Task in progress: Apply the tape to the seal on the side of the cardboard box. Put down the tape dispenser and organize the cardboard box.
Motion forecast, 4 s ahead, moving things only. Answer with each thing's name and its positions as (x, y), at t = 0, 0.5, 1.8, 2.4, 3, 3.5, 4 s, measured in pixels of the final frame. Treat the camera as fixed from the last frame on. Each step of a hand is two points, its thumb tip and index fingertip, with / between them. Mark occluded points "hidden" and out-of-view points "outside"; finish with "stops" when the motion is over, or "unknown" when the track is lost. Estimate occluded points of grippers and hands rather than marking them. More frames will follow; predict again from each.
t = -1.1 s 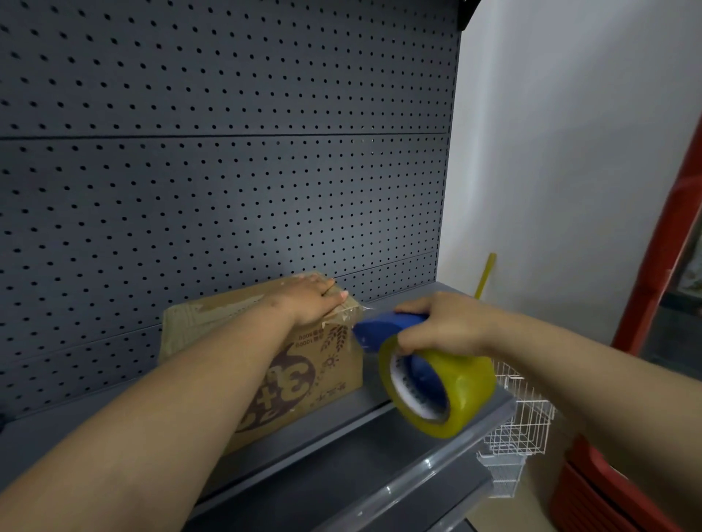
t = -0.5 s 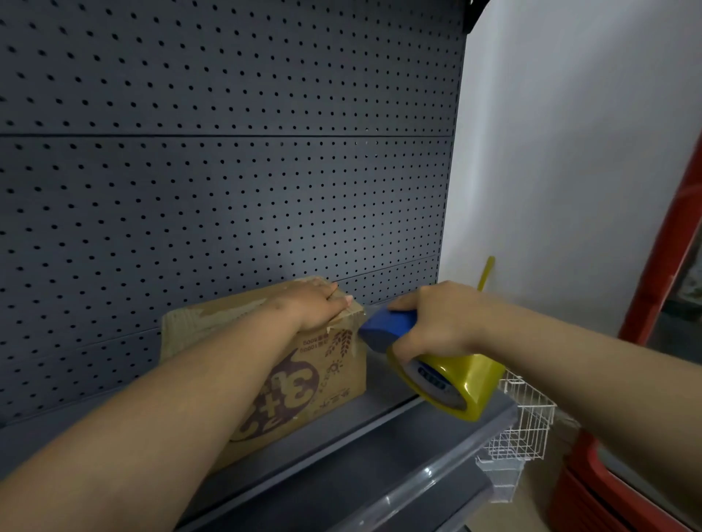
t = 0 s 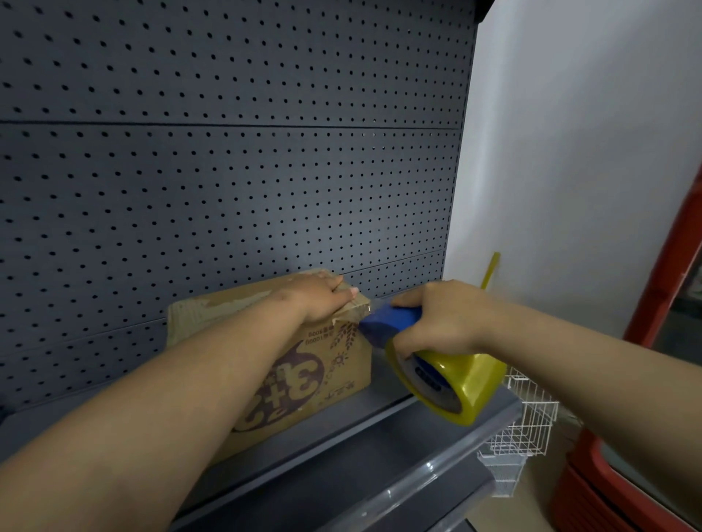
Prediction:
blue tape dispenser with yellow tape roll: (437, 365) (445, 360) (452, 348) (448, 353) (414, 306) (426, 322) (426, 322)
left hand: (355, 291)/(339, 273) (356, 290)/(340, 276) (356, 290)/(340, 275) (355, 289)/(341, 274) (332, 246)/(338, 266) (178, 277)/(183, 266) (151, 324)/(170, 315)
right hand: (393, 344)/(390, 318) (399, 345)/(394, 319) (398, 346)/(382, 313) (409, 356)/(390, 329) (396, 311)/(398, 284) (380, 271)/(384, 255) (369, 281)/(354, 284)

